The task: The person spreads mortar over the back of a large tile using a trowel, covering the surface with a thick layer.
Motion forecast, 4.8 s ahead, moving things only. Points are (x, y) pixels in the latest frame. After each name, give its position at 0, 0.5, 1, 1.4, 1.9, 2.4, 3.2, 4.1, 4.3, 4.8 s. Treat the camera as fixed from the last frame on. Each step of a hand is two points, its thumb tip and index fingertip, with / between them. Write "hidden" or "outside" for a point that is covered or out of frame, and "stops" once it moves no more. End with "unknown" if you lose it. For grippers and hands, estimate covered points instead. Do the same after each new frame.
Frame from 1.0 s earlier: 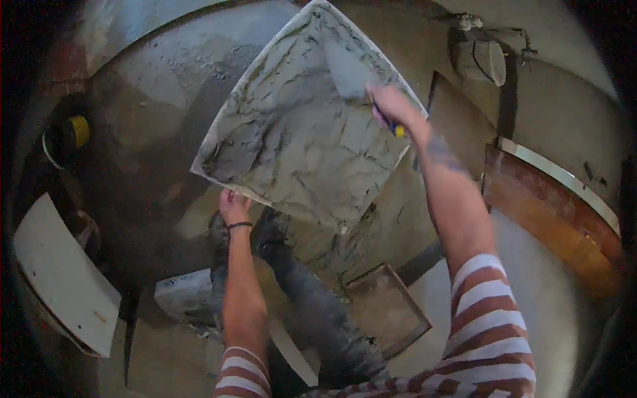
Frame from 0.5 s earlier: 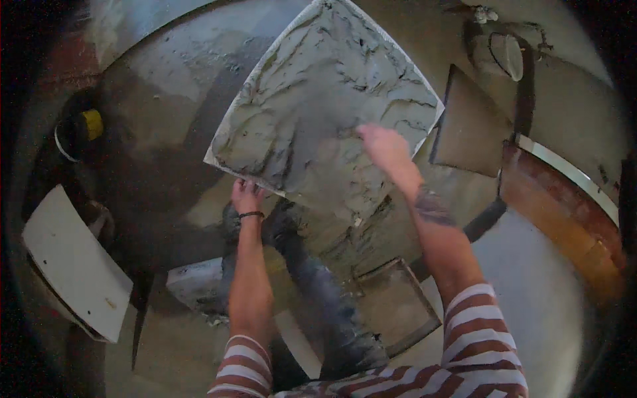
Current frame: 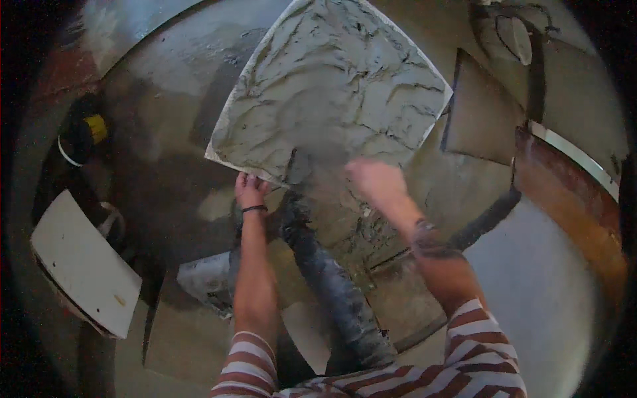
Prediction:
trowel with blue and yellow handle: (336, 169) (388, 101) (392, 142) (395, 159) (356, 140) (404, 174) (432, 115) (456, 130) (458, 132) (419, 187)
left hand: (252, 171)/(248, 164) (250, 171)/(245, 164) (249, 170)/(248, 164) (248, 170)/(244, 165) (249, 172)/(246, 164) (234, 170)/(231, 163) (238, 170)/(235, 165) (236, 173)/(232, 169) (243, 171)/(239, 167) (242, 174)/(237, 169)
right hand: (361, 172)/(360, 170) (407, 113)/(415, 114) (397, 149)/(387, 161) (416, 174)/(419, 174) (363, 144)/(343, 148) (418, 189)/(416, 189) (444, 130)/(440, 132) (464, 131)/(461, 143) (463, 136)/(457, 148) (430, 189)/(425, 200)

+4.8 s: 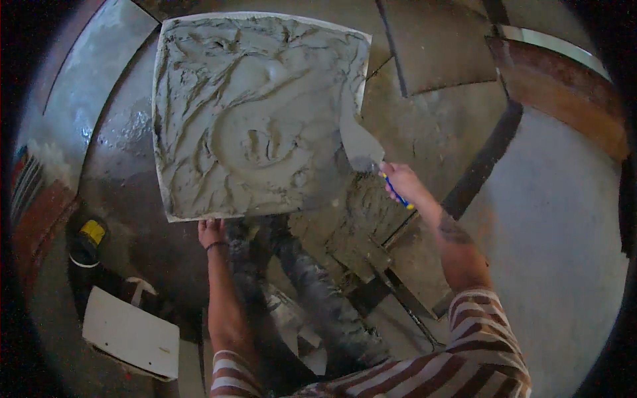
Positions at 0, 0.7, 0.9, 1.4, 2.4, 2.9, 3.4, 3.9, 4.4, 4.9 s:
trowel with blue and yellow handle: (371, 159) (369, 151) (362, 209) (310, 241) (283, 199) (281, 122) (263, 72) (297, 171) (298, 222) (331, 225)
left hand: (211, 215)/(206, 211) (197, 216)/(197, 209) (217, 212)/(213, 208) (165, 214)/(166, 208) (207, 207)/(204, 204) (231, 199)/(231, 195) (217, 206)/(210, 201) (222, 203)/(217, 195) (172, 212)/(182, 202) (131, 199)/(141, 194)
right hand: (383, 157)/(384, 169) (377, 158)/(373, 171) (374, 213)/(372, 225) (322, 242)/(312, 253) (300, 195)/(281, 202) (294, 125)/(278, 138) (280, 60)/(270, 77) (310, 173)/(307, 181) (312, 234)/(317, 234) (333, 230)/(326, 236)

